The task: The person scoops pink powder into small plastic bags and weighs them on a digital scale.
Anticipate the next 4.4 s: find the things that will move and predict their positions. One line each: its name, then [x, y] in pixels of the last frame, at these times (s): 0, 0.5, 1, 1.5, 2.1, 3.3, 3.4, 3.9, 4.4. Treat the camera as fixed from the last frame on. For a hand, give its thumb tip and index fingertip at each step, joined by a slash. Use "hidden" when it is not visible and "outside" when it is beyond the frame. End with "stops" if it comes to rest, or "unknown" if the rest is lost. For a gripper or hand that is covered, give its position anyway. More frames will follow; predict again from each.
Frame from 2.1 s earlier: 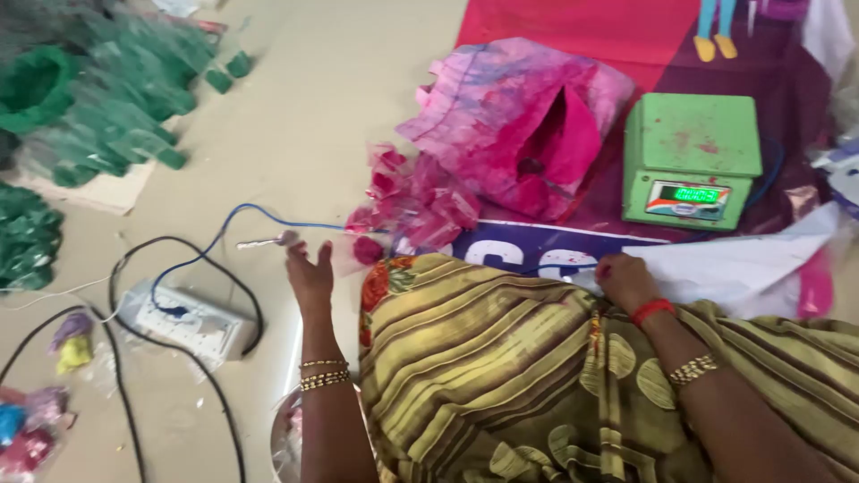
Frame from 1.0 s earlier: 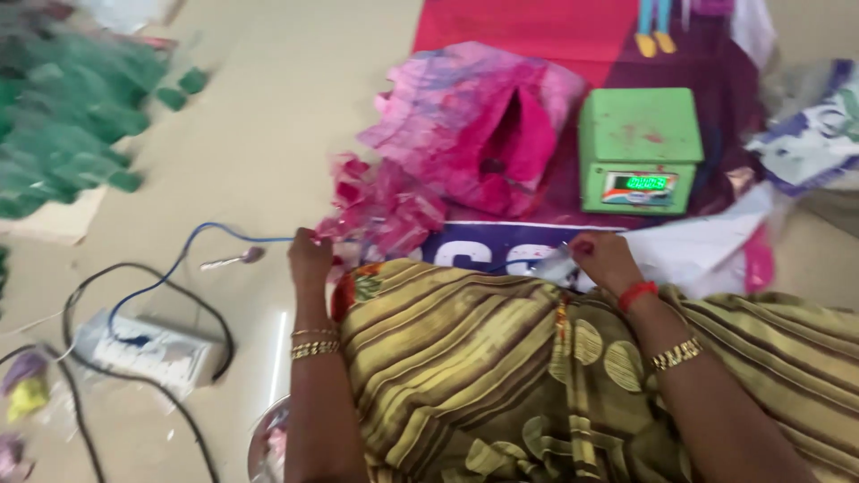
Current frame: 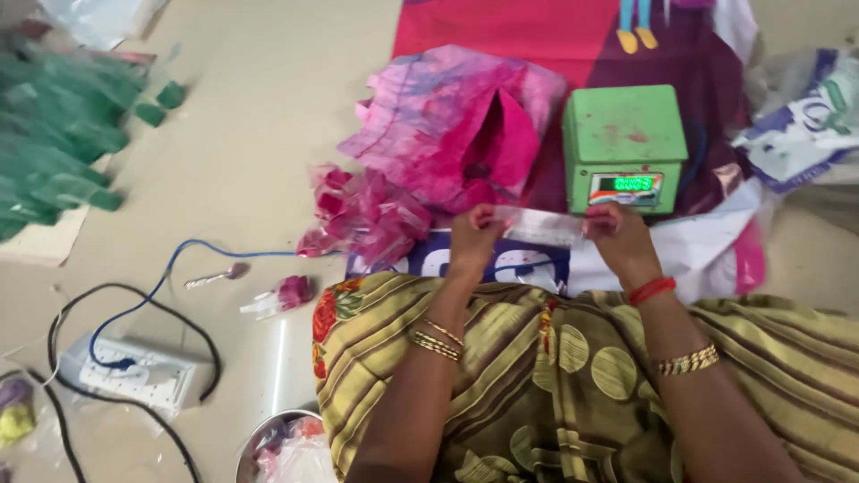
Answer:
small clear plastic bag: [540, 225] [523, 236] [525, 237] [517, 237] [515, 234] [530, 242] [531, 245] [534, 228] [536, 237]
left hand: [509, 221]/[504, 214] [524, 237]/[511, 217] [517, 233]/[518, 221] [526, 238]/[512, 227] [534, 240]/[509, 219] [538, 273]/[533, 251] [539, 274]/[539, 243] [518, 245]/[520, 204] [531, 262]/[535, 210]
right hand: [581, 228]/[582, 216] [528, 243]/[522, 222] [543, 236]/[538, 226] [521, 259]/[519, 227] [539, 248]/[521, 226] [542, 264]/[527, 235] [535, 273]/[521, 246] [553, 228]/[544, 204] [533, 273]/[530, 267]

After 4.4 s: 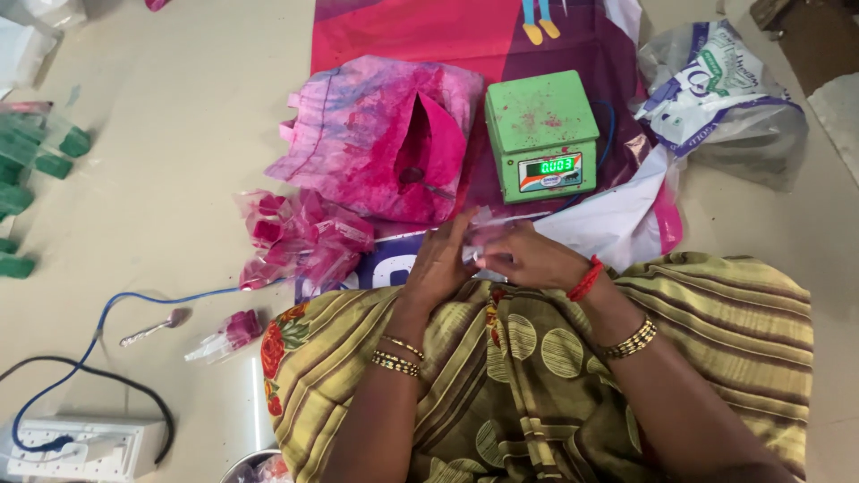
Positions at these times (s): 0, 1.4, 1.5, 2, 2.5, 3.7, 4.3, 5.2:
small clear plastic bag: [482, 235] [483, 233] [483, 233] [488, 230] [486, 226] [356, 171] [363, 165] [371, 165]
steel scooping spoon: [415, 176] [415, 176] [415, 176] [415, 176] [415, 176] [449, 158] stops
left hand: [480, 260]/[477, 209] [461, 239]/[467, 213] [459, 237]/[466, 213] [487, 257]/[469, 191] [488, 248]/[476, 193] [384, 182]/[353, 155] stops
right hand: [483, 270]/[480, 265] [483, 257]/[467, 246] [485, 253]/[474, 250] [493, 248]/[478, 209] [495, 253]/[471, 224] [476, 172]/[467, 158] [482, 161]/[462, 147] [474, 161]/[461, 155]

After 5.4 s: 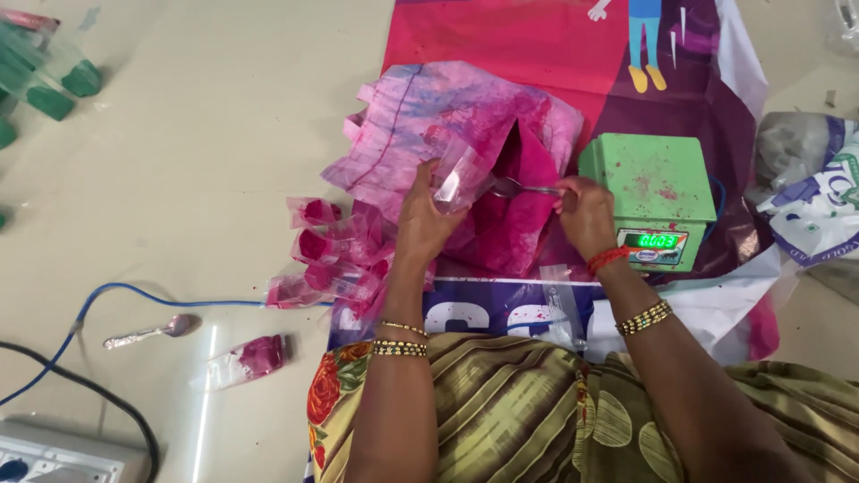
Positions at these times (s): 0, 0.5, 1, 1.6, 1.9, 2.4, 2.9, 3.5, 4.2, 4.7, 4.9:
small clear plastic bag: [458, 176] [466, 173] [469, 177] [470, 181] [477, 179] [488, 180] [480, 174] [451, 163] [453, 164] [460, 169] [466, 171]
steel scooping spoon: [529, 189] [525, 209] [537, 201] [557, 159] [555, 156] [546, 165] [544, 168] [543, 170] [525, 207] [543, 194] [555, 178]
left hand: [468, 203]/[437, 158] [470, 199]/[443, 153] [469, 204]/[445, 159] [466, 206]/[444, 164] [470, 207]/[452, 161] [481, 201]/[462, 157] [499, 200]/[467, 149] [469, 187]/[434, 143] [470, 190]/[436, 143] [473, 195]/[442, 146] [475, 196]/[446, 147]
right hand: [568, 190]/[555, 183] [542, 207]/[538, 203] [573, 201]/[568, 199] [622, 159]/[617, 159] [623, 149]/[614, 150] [603, 153]/[591, 151] [545, 193]/[522, 174] [579, 180]/[566, 167] [559, 204]/[548, 200] [596, 204]/[588, 194] [614, 192]/[607, 179]

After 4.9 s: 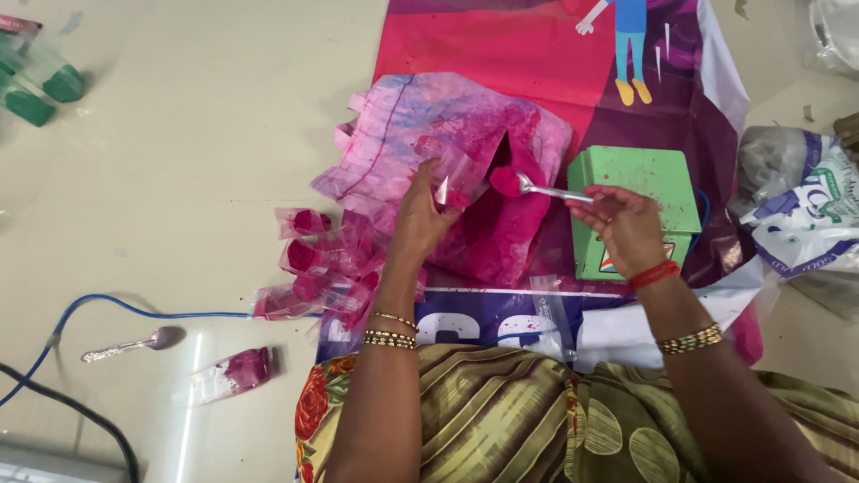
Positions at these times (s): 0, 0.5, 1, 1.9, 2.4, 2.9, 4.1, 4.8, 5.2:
small clear plastic bag: [455, 181] [477, 185] [481, 187] [476, 189] [511, 203] [566, 220] [550, 234] [559, 233] [565, 232]
steel scooping spoon: [541, 189] [547, 168] [517, 184] hidden hidden [492, 208] stops
left hand: [464, 206]/[436, 157] [474, 214]/[456, 162] [493, 209]/[467, 157] [503, 212]/[465, 156] [535, 230]/[499, 165] [543, 248]/[527, 207] [507, 225]/[515, 222] [512, 217]/[518, 218] [520, 224]/[522, 221]
right hand: [598, 203]/[590, 191] [623, 160]/[612, 159] [555, 189]/[537, 172] [493, 196]/[493, 161] [523, 226]/[527, 200] [601, 207]/[598, 194] [579, 265]/[573, 209] [588, 293]/[575, 242] [623, 251]/[604, 230]

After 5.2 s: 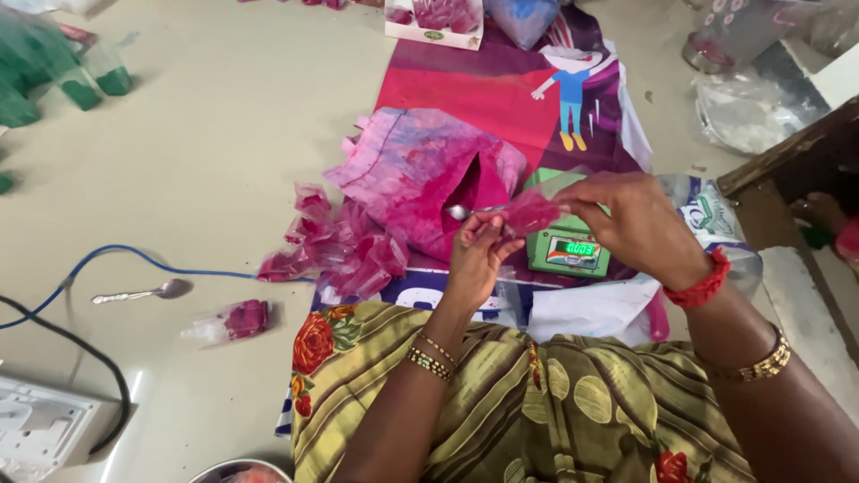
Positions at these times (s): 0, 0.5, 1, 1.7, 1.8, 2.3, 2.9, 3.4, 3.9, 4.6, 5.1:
small clear plastic bag: [533, 211] [536, 213] [535, 208] [531, 215] [531, 215] [524, 231] [581, 194] [575, 213] stops
left hand: [497, 218]/[499, 216] [502, 223]/[504, 221] [499, 222]/[502, 220] [504, 229]/[508, 230] [502, 230]/[506, 230] [492, 239]/[495, 240] [470, 256]/[476, 257] [472, 260]/[476, 261] [471, 261]/[474, 260] [462, 268]/[447, 263] [463, 272]/[450, 268]
right hand: [573, 208]/[560, 196] [574, 201]/[563, 190] [562, 195]/[558, 191] [562, 198]/[554, 177] [558, 206]/[552, 182] [552, 211]/[546, 211] [600, 188]/[595, 187] [592, 224]/[591, 215] [602, 248]/[606, 238] [635, 255]/[632, 246] [634, 258]/[628, 250]

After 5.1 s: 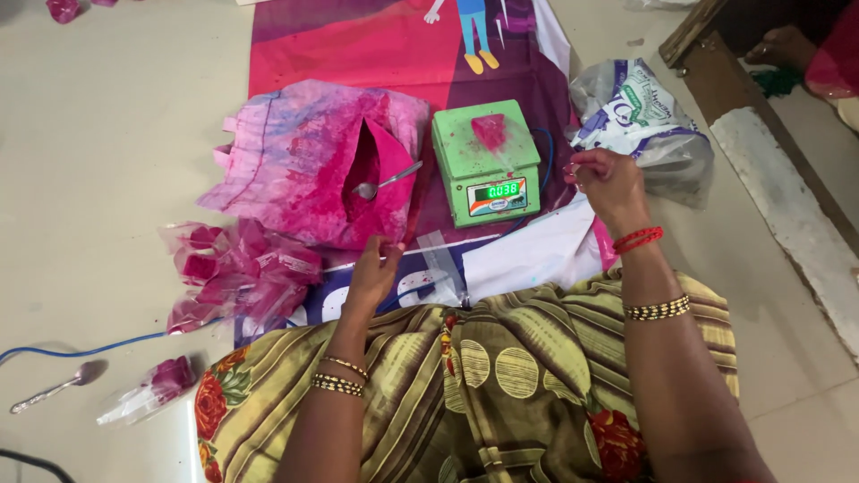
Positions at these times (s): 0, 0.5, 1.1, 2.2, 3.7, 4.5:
steel scooping spoon: [388, 181] [388, 181] [400, 189] [382, 171] [446, 210] [575, 169]
left hand: [400, 244]/[389, 241] [373, 229]/[359, 223] [352, 220]/[343, 215] [351, 218]/[343, 211] [350, 226]/[345, 220] [351, 228]/[346, 220]
right hand: [580, 169]/[572, 161] [466, 220]/[454, 207] [423, 184]/[426, 173] [411, 164]/[402, 156] [493, 207]/[485, 205] [634, 176]/[623, 174]

